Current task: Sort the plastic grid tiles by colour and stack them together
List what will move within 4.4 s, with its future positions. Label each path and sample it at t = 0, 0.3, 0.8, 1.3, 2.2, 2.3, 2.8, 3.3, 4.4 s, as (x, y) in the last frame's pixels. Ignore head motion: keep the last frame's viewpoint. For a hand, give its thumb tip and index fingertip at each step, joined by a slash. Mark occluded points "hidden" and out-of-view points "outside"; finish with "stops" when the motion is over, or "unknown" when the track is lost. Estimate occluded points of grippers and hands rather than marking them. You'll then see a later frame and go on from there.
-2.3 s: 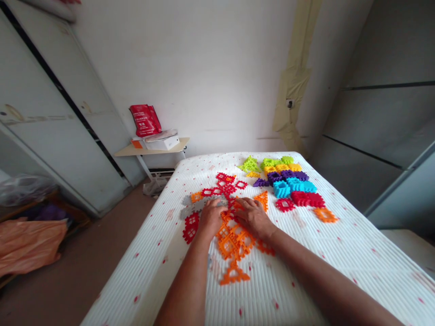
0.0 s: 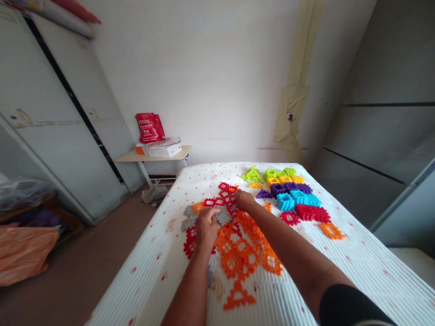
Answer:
red square frame tile: hidden hidden hidden (241, 220) (289, 217) stops
left hand: (211, 216)/(220, 212) (211, 216)/(220, 213) (214, 216)/(221, 212) (235, 220)/(233, 214) (227, 215)/(224, 211) stops
right hand: (235, 203)/(235, 199) (238, 202)/(236, 201) (246, 198)/(243, 197) (250, 227)/(242, 213) (292, 223)/(297, 211) (292, 223)/(296, 211) (292, 224)/(296, 216) (291, 221)/(300, 218) (292, 221)/(295, 222)

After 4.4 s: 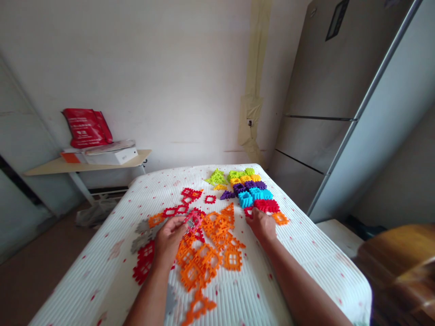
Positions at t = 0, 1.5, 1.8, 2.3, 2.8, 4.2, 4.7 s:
small red square frame tile: (210, 199) (210, 199) (210, 199) (210, 199) (210, 199) (250, 211) (249, 210)
left hand: (188, 224)/(185, 220) (199, 227)/(196, 218) (199, 227)/(196, 218) (193, 224)/(192, 218) (161, 208)/(158, 204) (125, 233)/(121, 228) (125, 233)/(122, 228)
right hand: (251, 216)/(253, 217) (251, 213)/(255, 213) (250, 213)/(254, 214) (248, 212)/(249, 213) (222, 207)/(222, 206) (251, 214)/(253, 215) (252, 213)/(253, 214)

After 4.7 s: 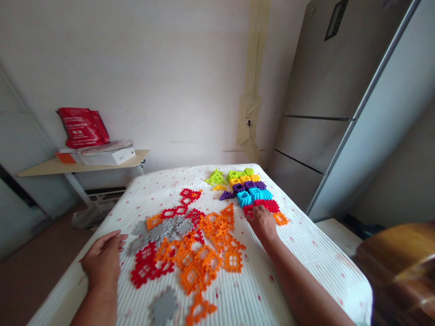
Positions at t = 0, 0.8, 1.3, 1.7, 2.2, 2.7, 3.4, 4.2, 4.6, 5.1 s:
red square grid tile: (190, 194) (190, 194) (190, 194) (192, 196) (188, 199) (185, 201) (192, 219) (191, 222) (190, 219) (187, 221)
left hand: (122, 236)/(119, 230) (121, 235)/(119, 231) (182, 204)/(182, 195) (195, 200)/(190, 195) (188, 203)/(185, 198) (180, 206)/(186, 199) (186, 226)/(191, 220) (166, 226)/(166, 218) (163, 223)/(159, 217) (158, 223)/(155, 217)
right hand: (252, 214)/(253, 214) (247, 211)/(248, 213) (233, 223)/(231, 225) (234, 224)/(232, 228) (232, 226)/(231, 232) (232, 227)/(231, 233) (228, 232)/(228, 239) (190, 228)/(199, 223) (187, 230)/(194, 221) (189, 227)/(191, 216)

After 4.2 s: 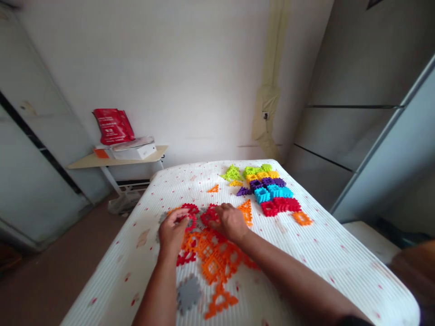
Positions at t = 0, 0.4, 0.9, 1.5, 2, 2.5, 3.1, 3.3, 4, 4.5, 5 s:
red square grid tile: (211, 216) (210, 213) (207, 214) (281, 203) (280, 203) (280, 202) hidden hidden hidden hidden hidden
red square frame tile: hidden hidden hidden (221, 231) (221, 231) (221, 231) (221, 231) (218, 220) (220, 222) (220, 222) (269, 207)
orange grid tile: hidden hidden hidden (234, 218) (234, 218) (234, 218) (233, 219) (226, 220) (230, 222) (229, 223) (230, 217)
left hand: (188, 217)/(187, 211) (185, 215)/(181, 209) (181, 215)/(178, 209) (186, 214)/(182, 208) (186, 215)/(182, 208) (187, 214)/(183, 208) (207, 218)/(203, 211) (210, 218)/(206, 211) (218, 221)/(214, 223) (221, 222)/(216, 222) (217, 219)/(213, 213)
right hand: (210, 221)/(218, 217) (206, 223)/(213, 215) (209, 221)/(210, 210) (278, 205)/(282, 200) (280, 204)/(285, 204) (279, 203)/(285, 201) (233, 224)/(230, 213) (222, 229)/(221, 212) (231, 230)/(226, 212) (228, 230)/(227, 216) (270, 209)/(275, 209)

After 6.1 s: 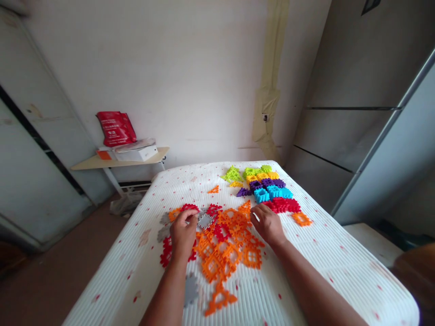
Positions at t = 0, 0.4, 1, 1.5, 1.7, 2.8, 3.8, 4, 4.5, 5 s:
red triangle tile: (214, 209) (214, 209) (211, 210) (213, 198) (219, 200) (209, 208) (240, 216) (241, 218) (243, 214) (252, 211)
orange triangle tile: (245, 208) (245, 208) (245, 208) (245, 208) (240, 207) (219, 201) (208, 202) stops
left hand: (197, 215)/(197, 213) (195, 217)/(198, 214) (198, 217)/(200, 214) (200, 218)/(202, 215) (203, 218)/(205, 215) (189, 218)/(192, 215) (215, 223)/(218, 220) stops
right hand: (253, 212)/(251, 215) (223, 211)/(221, 205) (213, 214)/(214, 207) (221, 205)/(217, 204) (226, 207)/(222, 206) (217, 213)/(215, 213) (246, 214)/(244, 220) (249, 218)/(245, 222) (236, 232)/(236, 220) (243, 227)/(246, 217)

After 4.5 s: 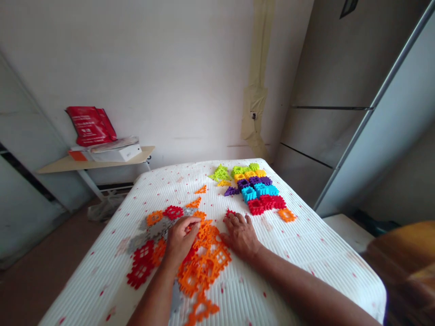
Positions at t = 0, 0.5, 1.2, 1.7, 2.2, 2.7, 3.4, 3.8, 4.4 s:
red triangle tile: (230, 214) (239, 211) stops
red square frame tile: (205, 236) (205, 236) (205, 236) (205, 236) (183, 251) (205, 223) (208, 221) (213, 223) (255, 205)
left hand: (197, 224)/(200, 222) (197, 224)/(200, 223) (197, 223)/(199, 222) (152, 216)/(153, 214) (148, 217)/(150, 215) (182, 217)/(184, 213) (202, 226)/(203, 218) (204, 225)/(204, 215) (198, 222)/(196, 212)
right hand: (222, 233)/(223, 221) (230, 227)/(233, 216) (229, 229)/(232, 217) (223, 226)/(222, 223) (182, 269)/(188, 257) (208, 222)/(208, 228) (216, 221)/(216, 222) (211, 236)/(212, 223) (256, 208)/(258, 208)

